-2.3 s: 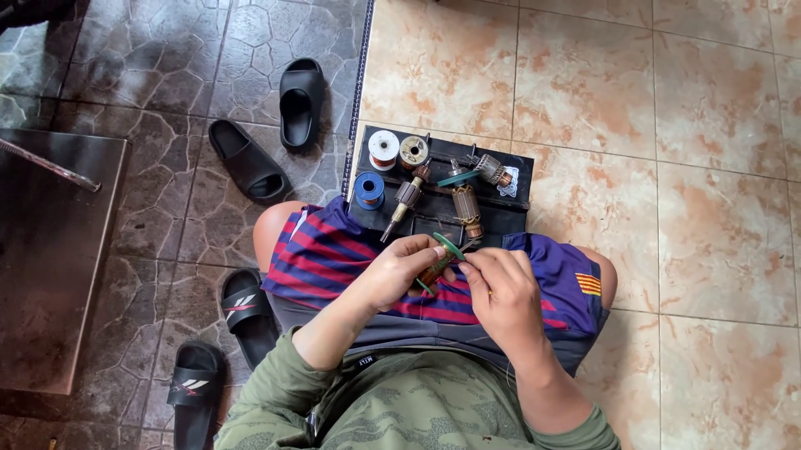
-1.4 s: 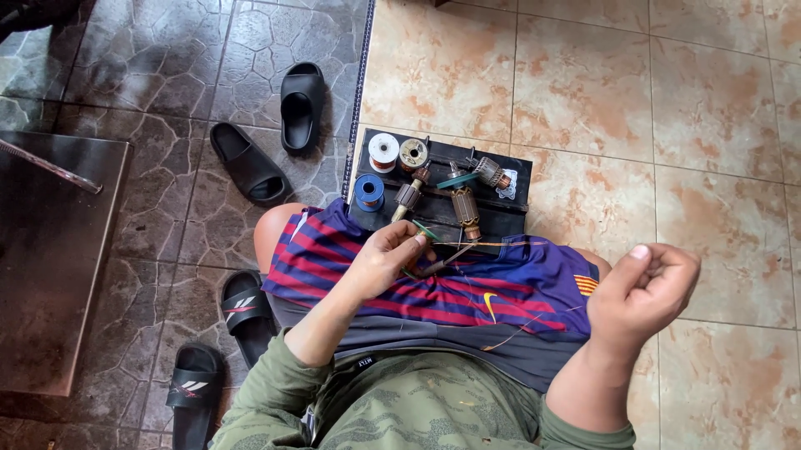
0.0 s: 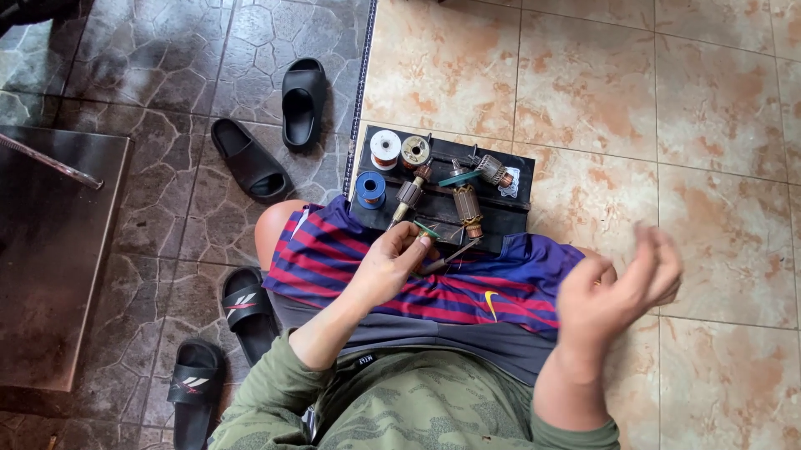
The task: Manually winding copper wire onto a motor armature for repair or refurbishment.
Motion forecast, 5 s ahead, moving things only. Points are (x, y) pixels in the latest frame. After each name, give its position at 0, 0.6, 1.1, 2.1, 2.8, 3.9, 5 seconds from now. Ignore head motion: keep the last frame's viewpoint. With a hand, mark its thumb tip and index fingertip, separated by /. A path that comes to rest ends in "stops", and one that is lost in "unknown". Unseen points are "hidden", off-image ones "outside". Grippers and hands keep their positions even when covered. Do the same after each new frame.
green spool of copper wire: (421, 246) (436, 262) (424, 250) (424, 246) (431, 245) (414, 251) (447, 290)
thin copper wire strand: (516, 255) (466, 255) (514, 246) (502, 244) (482, 276) (526, 265) (506, 258)
left hand: (426, 241)/(430, 244) (441, 253)/(445, 259) (430, 244)/(433, 247) (430, 242)/(430, 243) (442, 245)/(440, 246) (417, 243)/(419, 251) (450, 308)/(442, 292)
right hand: (606, 269)/(635, 222) (455, 262)/(477, 247) (578, 244)/(581, 253) (556, 244)/(558, 251) (466, 258)/(492, 232) (654, 277)/(645, 284) (558, 260)/(542, 254)

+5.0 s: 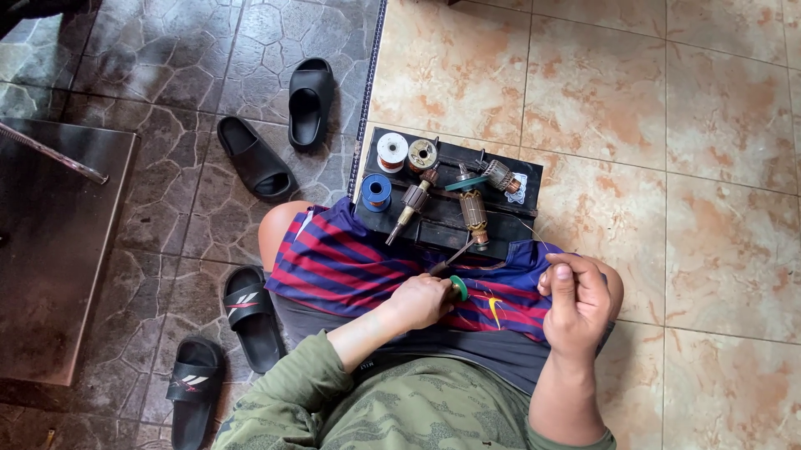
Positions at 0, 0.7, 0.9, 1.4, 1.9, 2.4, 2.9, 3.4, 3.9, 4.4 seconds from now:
bare motor armature with cream shaft: (414, 199) (414, 199) (414, 199) (414, 199) (414, 199) (414, 199) (408, 195) (414, 200) (433, 209) (439, 189)
thin copper wire strand: (511, 260) (497, 270) (489, 271) (455, 270) (477, 273) (476, 269) (467, 245) (464, 249) (490, 253) (510, 208)
left hand: (454, 309)/(446, 293) (440, 272)/(442, 276) (416, 260)/(413, 263) (445, 273)/(437, 277) (435, 257)/(436, 254) (430, 261)/(431, 258) (430, 215)/(414, 195) (413, 208)/(409, 203) (451, 238)/(428, 211) (474, 227)/(478, 198)
right hand: (563, 264)/(548, 257) (552, 285)/(542, 281) (561, 278)/(557, 270) (460, 286)/(456, 269) (508, 286)/(500, 284) (527, 273)/(535, 234) (472, 249)/(468, 244) (465, 252)/(461, 249) (495, 253)/(487, 247) (509, 214)/(518, 206)

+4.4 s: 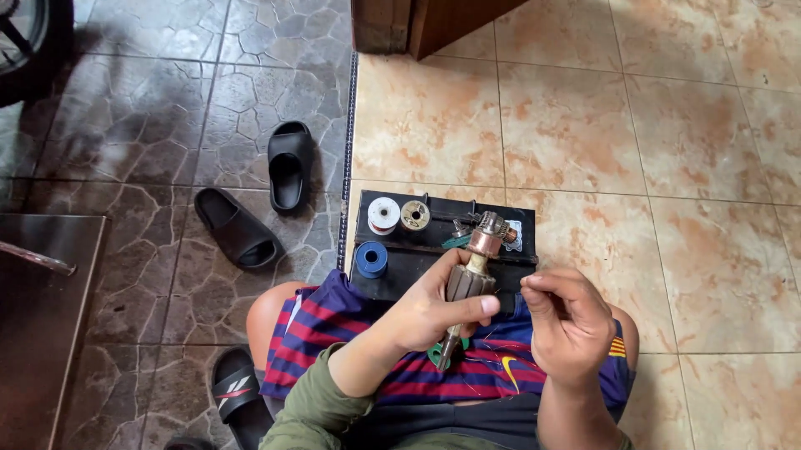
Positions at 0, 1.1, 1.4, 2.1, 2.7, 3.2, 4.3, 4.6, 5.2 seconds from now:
thin copper wire strand: (523, 283) (493, 262) (490, 262) (494, 263) (497, 263) (495, 263) (476, 265) stops
left hand: (491, 306)/(487, 270) (455, 259)/(465, 267) (472, 264)/(477, 278) (471, 282)/(476, 285) (475, 293)/(469, 285) (459, 275)/(474, 278) (460, 273)/(462, 285) stops
right hand: (522, 288)/(531, 281) (509, 253)/(496, 259) (505, 252)/(491, 255) (511, 253)/(491, 252) (512, 252)/(492, 255) (506, 248)/(486, 256) (482, 259)/(479, 258) (481, 259)/(481, 262) (476, 273)/(471, 269)

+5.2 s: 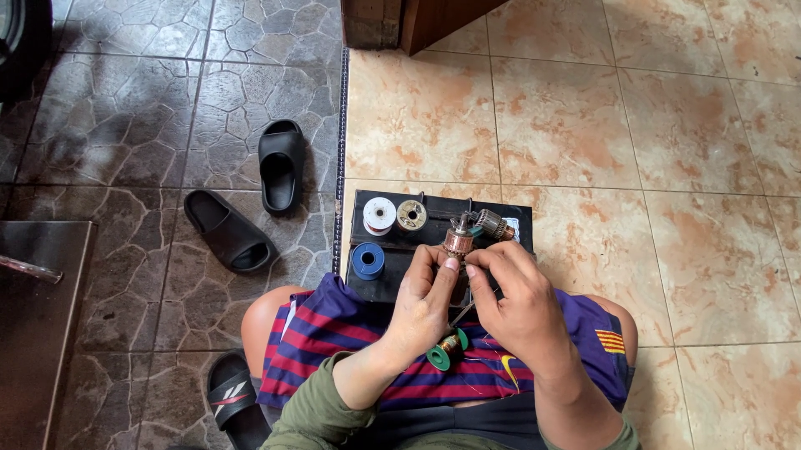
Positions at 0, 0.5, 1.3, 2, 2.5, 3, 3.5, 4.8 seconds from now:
left hand: (453, 262)/(456, 276) (459, 265)/(459, 278) (459, 264)/(459, 274) (469, 264)/(463, 270) (465, 262)/(460, 271) (467, 263)/(461, 271) (466, 264)/(460, 272) (449, 255)/(446, 262)
right hand: (471, 266)/(466, 263) (478, 264)/(463, 263) (469, 255)/(468, 256) (462, 249)/(480, 245) (465, 249)/(485, 242) (460, 251)/(477, 247) (471, 248)/(488, 250) (468, 286)/(465, 277)

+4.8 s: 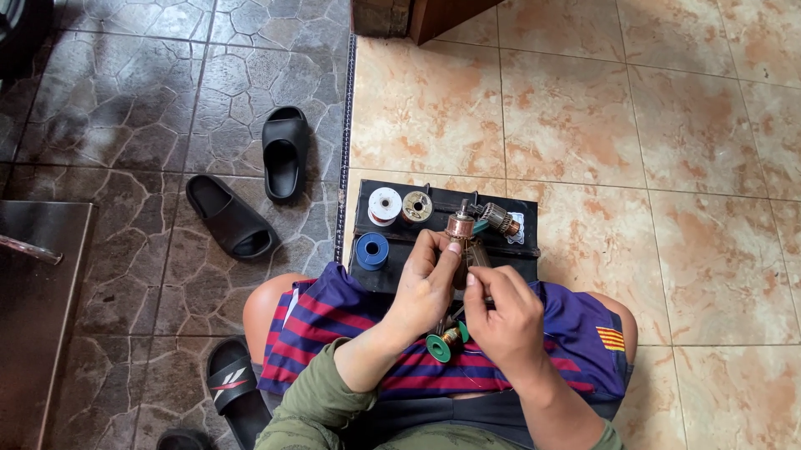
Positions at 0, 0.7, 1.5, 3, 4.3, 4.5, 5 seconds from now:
bare motor armature with cream shaft: (454, 265) (452, 265) (481, 269) (478, 280) (458, 274) stops
thin copper wire strand: (469, 271) (465, 289) (491, 295) (507, 264) (492, 263) (489, 263) (484, 266)
left hand: (455, 249)/(453, 256) (448, 243)/(451, 251) (464, 280)/(477, 241) (478, 283)/(482, 251) (479, 270)/(464, 257) (475, 271)/(463, 260) (453, 261)/(465, 245)
right hand: (474, 280)/(472, 271) (470, 301)/(470, 293) (489, 304)/(491, 302) (514, 259)/(513, 258) (492, 259)/(492, 265) (493, 261)/(491, 269) (488, 274)/(486, 263)

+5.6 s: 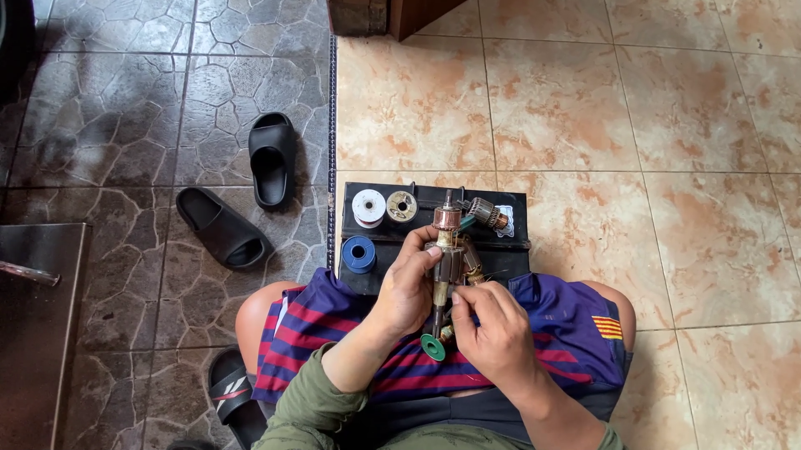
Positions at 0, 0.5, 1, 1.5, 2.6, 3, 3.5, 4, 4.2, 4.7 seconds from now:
bare motor armature with cream shaft: (446, 262) (449, 265) (452, 269) (452, 276) (444, 271) (444, 270) (437, 263) (437, 261) (443, 265) (453, 278)
thin copper wire strand: (456, 288) (458, 289) (466, 280) (472, 259) (470, 254) (461, 259) (453, 284) (441, 297) (448, 293) (471, 274)
left hand: (433, 252)/(445, 229) (440, 255)/(452, 237) (447, 259)/(458, 241) (457, 269)/(459, 255) (457, 261)/(456, 255) (446, 254)/(448, 247) (429, 253)/(443, 231) (431, 252)/(442, 233) (438, 259)/(445, 239) (462, 270)/(466, 250)
right hand: (457, 298)/(457, 291) (462, 293)/(462, 286) (471, 284)/(468, 274) (475, 253)/(476, 252) (473, 254)/(471, 254) (468, 263)/(461, 257) (456, 295)/(455, 282) (443, 307)/(440, 297) (452, 301)/(449, 293) (476, 275)/(471, 272)

